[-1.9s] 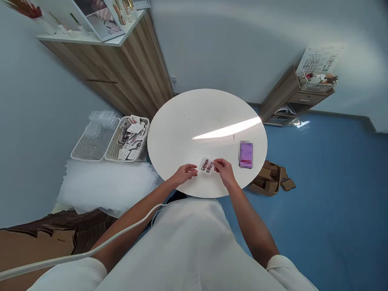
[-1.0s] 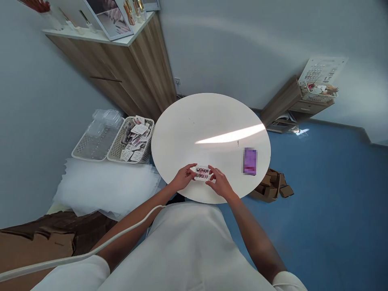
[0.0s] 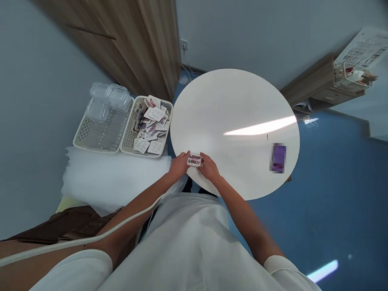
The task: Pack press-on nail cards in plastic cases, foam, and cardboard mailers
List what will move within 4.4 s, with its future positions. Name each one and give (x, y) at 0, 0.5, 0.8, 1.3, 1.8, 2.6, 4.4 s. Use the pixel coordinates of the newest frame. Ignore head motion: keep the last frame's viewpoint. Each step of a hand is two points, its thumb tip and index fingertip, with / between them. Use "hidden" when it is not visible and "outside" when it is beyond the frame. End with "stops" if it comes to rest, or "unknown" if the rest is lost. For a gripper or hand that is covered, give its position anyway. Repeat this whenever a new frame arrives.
white card of dark pink press-on nails: (195, 160) (189, 159) (190, 159) (186, 147) stops
clear hinged plastic case: (119, 95) (119, 95) (119, 95) (119, 95) (119, 95) (119, 95) (111, 98)
left hand: (188, 166)/(191, 153) (182, 167)/(183, 154) (179, 171)/(185, 160) (177, 161)/(183, 149) (178, 163)/(182, 150) (144, 202)/(145, 188) (117, 109)/(104, 101)
right hand: (200, 168)/(200, 154) (193, 168)/(196, 153) (190, 170)/(197, 155) (187, 159)/(193, 144) (187, 160)/(195, 144) (176, 177)/(178, 174) (118, 102)/(122, 100)

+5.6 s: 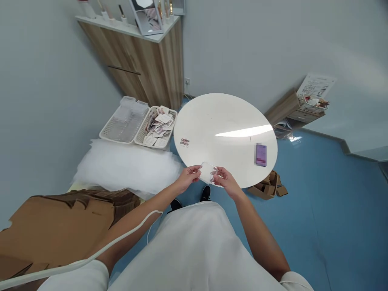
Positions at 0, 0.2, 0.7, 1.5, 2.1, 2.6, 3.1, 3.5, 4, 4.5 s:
clear hinged plastic case: (207, 173) (225, 171) (239, 167) (227, 159) (227, 157) (229, 153) (232, 155) (231, 158) (227, 160) (225, 159)
left hand: (203, 173)/(204, 168) (220, 167)/(220, 163) (235, 164)/(233, 164) (223, 168)/(223, 152) (223, 166)/(224, 150) (226, 161)/(225, 147) (226, 165)/(225, 159) (226, 171)/(224, 166) (224, 169)/(219, 160) (220, 169)/(218, 161)
right hand: (214, 176)/(214, 170) (233, 172)/(232, 170) (245, 162)/(242, 159) (230, 169)/(235, 152) (231, 169)/(232, 158) (233, 163)/(234, 153) (240, 154)/(238, 155) (241, 156)/(235, 157) (229, 167)/(231, 162) (227, 171)/(231, 163)

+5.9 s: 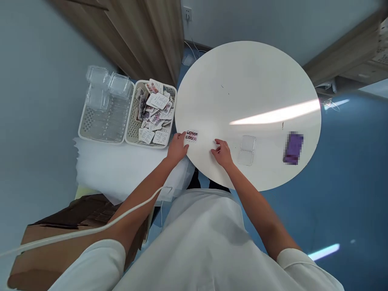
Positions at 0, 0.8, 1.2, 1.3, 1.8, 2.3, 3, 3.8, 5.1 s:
white card of dark pink press-on nails: (192, 136) (192, 137) (197, 143) (203, 145) (239, 166) (244, 158) (245, 158) (246, 177) (244, 199)
clear hinged plastic case: (247, 150) (247, 150) (247, 150) (247, 150) (247, 150) (247, 150) (247, 152) (248, 170) (245, 200)
left hand: (188, 146)/(187, 134) (189, 142)/(189, 130) (194, 149)/(193, 134) (199, 152)/(198, 136) (232, 172)/(235, 159) (237, 164)/(241, 151) (239, 166)/(236, 152) (243, 180)/(237, 171) (238, 206)/(235, 190)
right hand: (214, 151)/(215, 142) (196, 144)/(198, 132) (202, 150)/(203, 136) (207, 153)/(209, 139) (241, 174)/(243, 160) (247, 165)/(249, 153) (248, 167)/(251, 151) (256, 178)/(252, 167) (262, 209)/(256, 189)

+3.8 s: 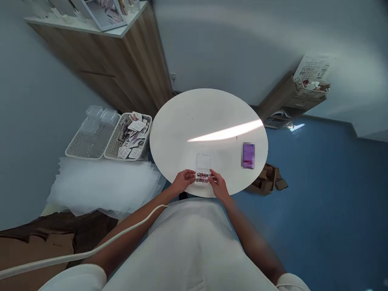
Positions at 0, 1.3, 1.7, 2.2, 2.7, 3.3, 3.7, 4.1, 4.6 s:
white card of dark pink press-on nails: (202, 178) (193, 192) (202, 188) (211, 183) (203, 173) (168, 158) (164, 154) stops
clear hinged plastic case: (202, 171) (192, 191) (202, 188) (211, 182) (203, 172) (168, 158) (164, 153) stops
left hand: (197, 179)/(196, 174) (185, 197)/(189, 188) (197, 196)/(197, 186) (207, 191)/(206, 196) (196, 180)/(195, 173) (166, 167)/(163, 158) (162, 161)/(160, 153) (161, 161)/(158, 153) (160, 166)/(157, 160)
right hand: (210, 177)/(210, 170) (203, 196)/(204, 183) (208, 196)/(209, 190) (218, 188)/(217, 183) (208, 177)/(209, 173) (171, 165)/(176, 157) (168, 160)/(172, 153) (167, 160)/(172, 152) (166, 168)/(177, 154)

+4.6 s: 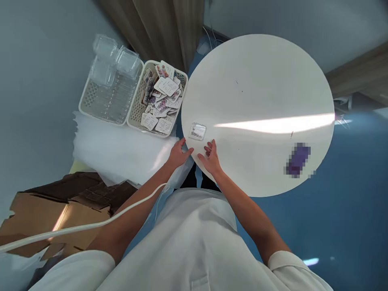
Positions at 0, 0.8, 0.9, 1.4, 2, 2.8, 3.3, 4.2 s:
white foam sheet: (126, 152) (126, 152) (126, 152) (126, 152) (126, 154) (136, 159) (198, 170) (246, 156)
left hand: (193, 150)/(187, 140) (150, 184)/(147, 174) (149, 181)/(147, 172) (149, 158)/(146, 153) (138, 153)/(143, 154) (142, 173)/(133, 167) (182, 169)/(178, 157) (232, 159)/(227, 148)
right hand: (200, 155)/(213, 140) (165, 167)/(161, 164) (163, 168)/(159, 164) (153, 156)/(151, 144) (146, 161)/(138, 156) (156, 160)/(145, 154) (222, 191)/(222, 176) (249, 179)/(255, 167)

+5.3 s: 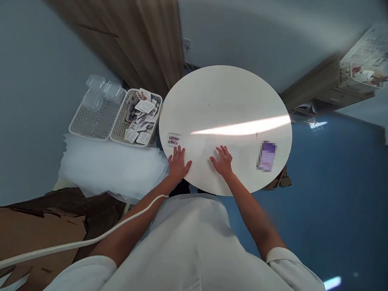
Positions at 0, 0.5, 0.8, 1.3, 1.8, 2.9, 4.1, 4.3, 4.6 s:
white card of dark pink press-on nails: (173, 140) (174, 140) (178, 142) (215, 167) (219, 169) (219, 170) hidden hidden hidden
clear hinged plastic case: (173, 140) (174, 140) (178, 142) (215, 167) (219, 169) (219, 170) (219, 167) hidden hidden
left hand: (191, 162)/(185, 149) (168, 152)/(166, 140) (172, 153)/(171, 143) (205, 174)/(210, 165) (210, 179)/(213, 170) (209, 184)/(215, 171) (213, 167)/(216, 165) (213, 160)/(215, 161) (208, 160)/(209, 159)
right hand: (212, 158)/(215, 150) (175, 152)/(180, 143) (178, 155)/(184, 145) (219, 180)/(218, 169) (223, 184)/(222, 172) (221, 174)/(222, 172) (227, 170)/(222, 165) (226, 164)/(222, 160) (223, 163)/(221, 160)

